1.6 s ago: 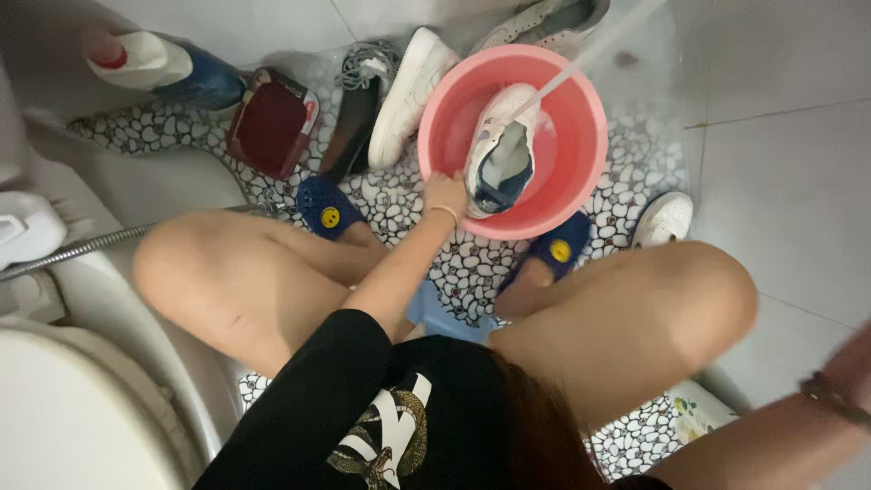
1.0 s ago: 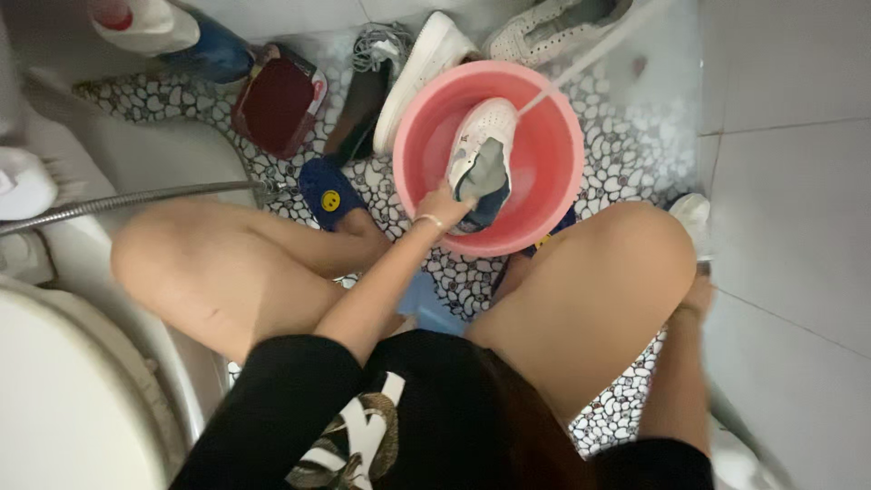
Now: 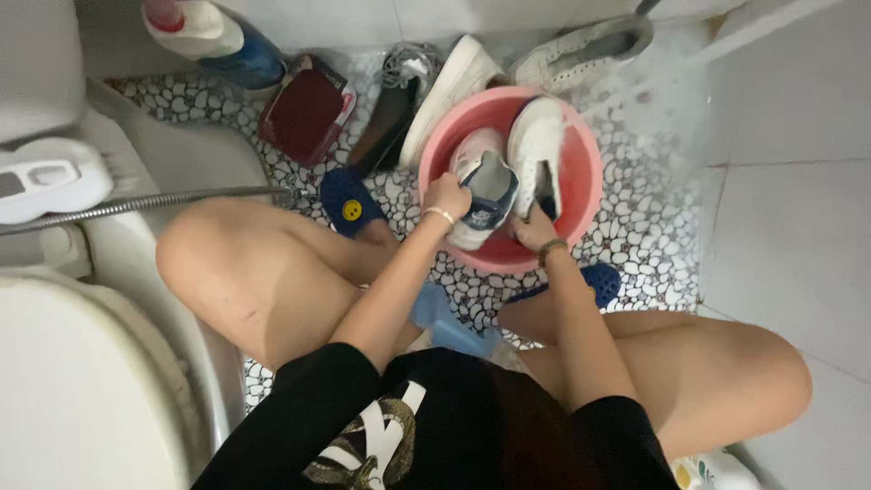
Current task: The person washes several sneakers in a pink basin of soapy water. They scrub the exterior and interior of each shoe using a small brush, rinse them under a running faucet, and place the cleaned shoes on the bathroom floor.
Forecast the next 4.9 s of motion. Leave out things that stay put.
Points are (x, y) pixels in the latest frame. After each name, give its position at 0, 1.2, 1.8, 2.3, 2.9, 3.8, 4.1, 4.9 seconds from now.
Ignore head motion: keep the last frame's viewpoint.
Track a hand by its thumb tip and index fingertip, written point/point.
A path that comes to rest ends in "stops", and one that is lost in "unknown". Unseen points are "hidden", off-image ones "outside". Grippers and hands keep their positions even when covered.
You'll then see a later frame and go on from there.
white and navy sneaker: (480, 188) (556, 136) (534, 152) (484, 166) (472, 177) (485, 169) (484, 170) (499, 195)
white and navy sneaker: (538, 157) (606, 161) (594, 143) (543, 158) (531, 163) (608, 105) (605, 107) (696, 187)
left hand: (465, 185)/(457, 184) (490, 191)/(513, 157) (512, 205)/(494, 168) (455, 200)/(442, 178) (451, 200)/(444, 199) (486, 180)/(479, 187) (488, 182)/(490, 186) (533, 203)/(567, 214)
right hand: (507, 214)/(519, 195) (553, 192)/(582, 163) (572, 181)/(624, 153) (539, 210)/(572, 173) (548, 196)/(561, 169) (652, 104)/(647, 111) (654, 104)/(646, 105) (736, 154)/(759, 154)

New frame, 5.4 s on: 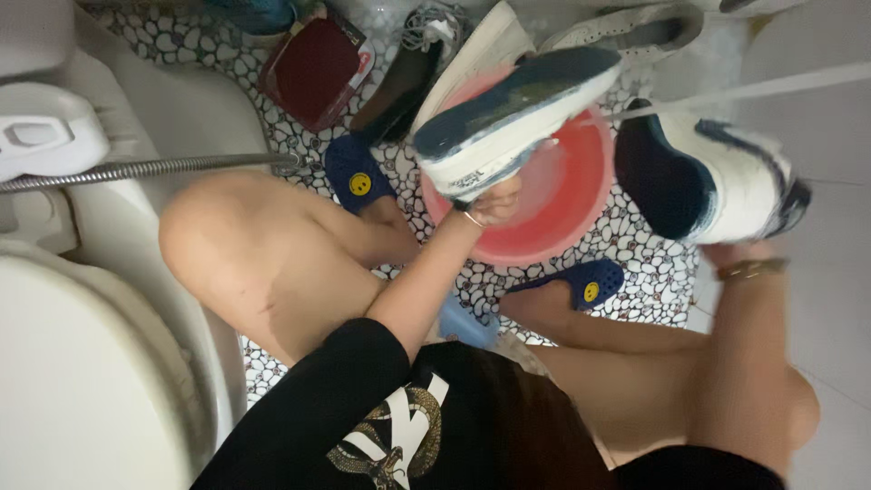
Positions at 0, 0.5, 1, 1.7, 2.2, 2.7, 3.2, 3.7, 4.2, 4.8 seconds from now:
white and navy sneaker: (514, 125) (510, 116) (543, 95) (603, 126) (476, 159) (474, 165) (459, 174) (492, 162) stops
white and navy sneaker: (708, 177) (652, 182) (677, 201) (639, 220) stops
small green toothbrush: hidden hidden hidden hidden hidden hidden hidden (605, 176) (586, 160) (549, 176)
left hand: (505, 139)/(551, 146) (477, 110)/(514, 120) (548, 92)/(567, 136) (567, 141)/(562, 190) (473, 179)/(486, 190) (480, 165)/(466, 172) (456, 159)/(447, 163) (497, 139)/(491, 156) (509, 129)/(505, 132) (495, 135)/(493, 135)
right hand: (731, 186)/(701, 182) (615, 192)/(615, 204) (635, 201)/(622, 199) (646, 212)/(640, 206) (506, 162)/(507, 169) (503, 151)/(493, 151) (491, 214)/(490, 203) (574, 176)/(576, 172) (562, 188)/(559, 154) (544, 184)/(555, 181)

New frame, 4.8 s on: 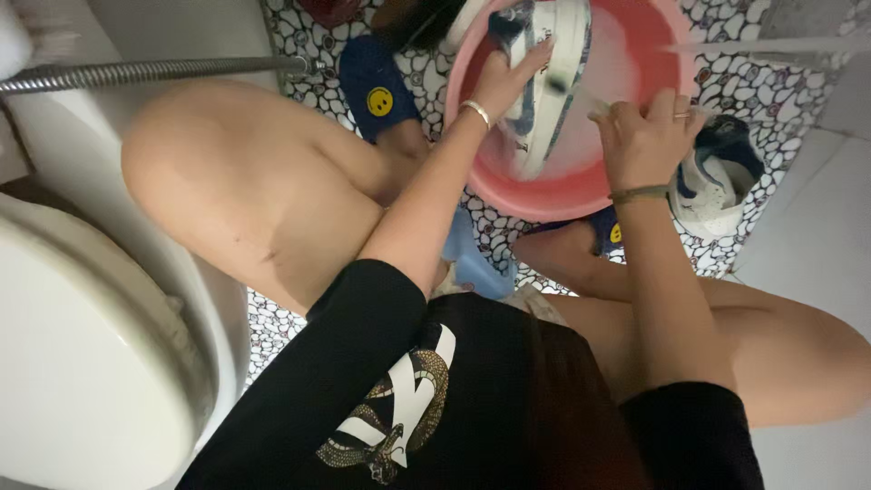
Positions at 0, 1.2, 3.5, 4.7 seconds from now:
white and navy sneaker: (547, 79) (533, 101) (604, 85) (650, 26)
small green toothbrush: (612, 108) (576, 97) (611, 143) (659, 81)
left hand: (554, 44)/(549, 43) (533, 46)/(540, 35) outside/(606, 1) outside
right hand: (604, 117)/(620, 115) (564, 126)/(568, 127) (603, 152)/(603, 159) (654, 103)/(639, 94)

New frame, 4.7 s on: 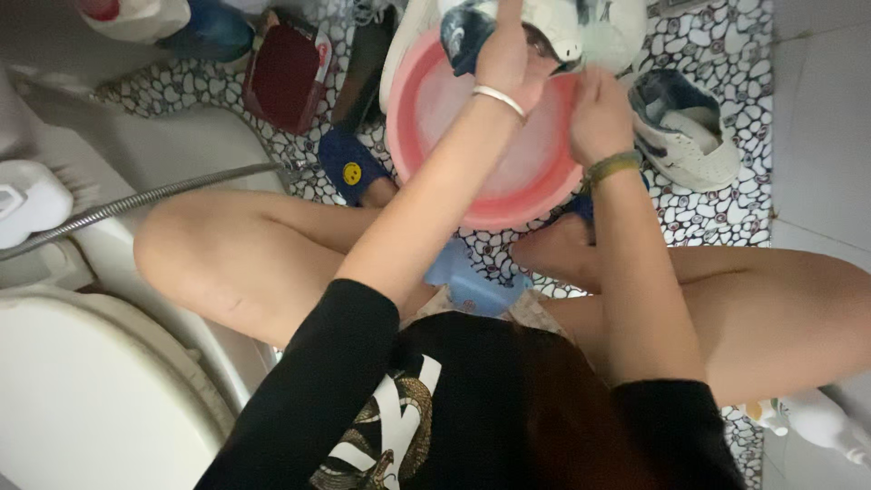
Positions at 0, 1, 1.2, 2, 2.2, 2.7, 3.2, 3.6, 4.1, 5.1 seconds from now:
white and navy sneaker: (547, 30) (551, 26) (550, 27) (551, 29) (549, 31) (545, 34) (549, 38) (542, 44) (515, 58) (510, 65)
small green toothbrush: (577, 67) (585, 67) (574, 67) (562, 75) (561, 79) (584, 59) (564, 72) (594, 73) (578, 61) (549, 79)
left hand: outside outside (493, 4)/outside (491, 17)/(530, 4) (494, 20)/(531, 9) (496, 18)/(531, 8) (501, 18)/(535, 6) (484, 29)/(519, 21) (439, 67)/(468, 53) (436, 69)/(459, 52)
right hand: (579, 85)/(568, 84) (585, 77)/(577, 86) (577, 79)/(569, 89) (595, 80)/(586, 74) (582, 92)/(572, 78) (552, 93)/(551, 86) (563, 99)/(552, 95) (577, 101)/(572, 103) (560, 96)/(555, 85) (550, 98)/(549, 102)

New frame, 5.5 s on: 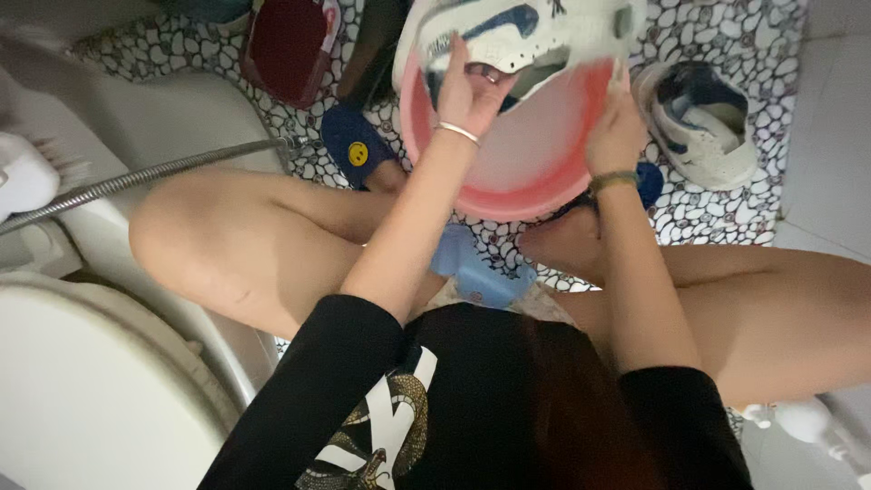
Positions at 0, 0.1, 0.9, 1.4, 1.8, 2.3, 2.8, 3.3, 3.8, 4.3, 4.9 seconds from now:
white and navy sneaker: (524, 37) (505, 34) (576, 68) (550, 71) (569, 62) (586, 42) (580, 45) (585, 36) (598, 26) (628, 11) (645, 6)
small green toothbrush: (621, 57) (658, 66) (614, 101) (582, 85) (698, 56) hidden hidden hidden hidden hidden hidden
left hand: (456, 30)/(484, 25) (474, 3)/(493, 28) (588, 10)/(566, 6) outside/(570, 13) outside/(570, 19) outside outside outside outside outside outside
right hand: (608, 95)/(608, 83) (634, 95)/(627, 104) (610, 131)/(605, 146) (600, 102)/(614, 107) (702, 87)/(700, 108) outside/(860, 103) (686, 146)/(677, 159) (572, 191)/(570, 202) (548, 198)/(546, 210) (552, 197)/(547, 210) (557, 194)/(550, 209)

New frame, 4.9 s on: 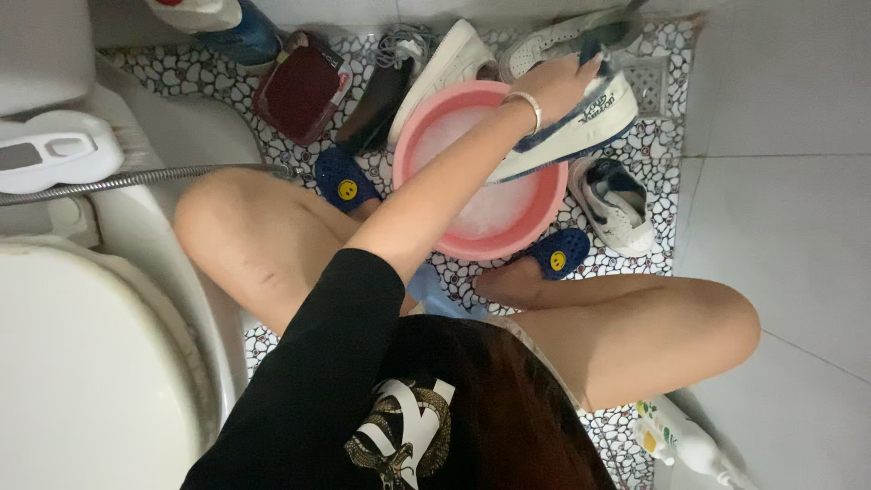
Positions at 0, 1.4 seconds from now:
white and navy sneaker: (572, 122) (587, 103)
left hand: (598, 57)/(573, 83) (618, 50)/(600, 60)
right hand: (507, 245)/(500, 257) (723, 194)/(702, 204)

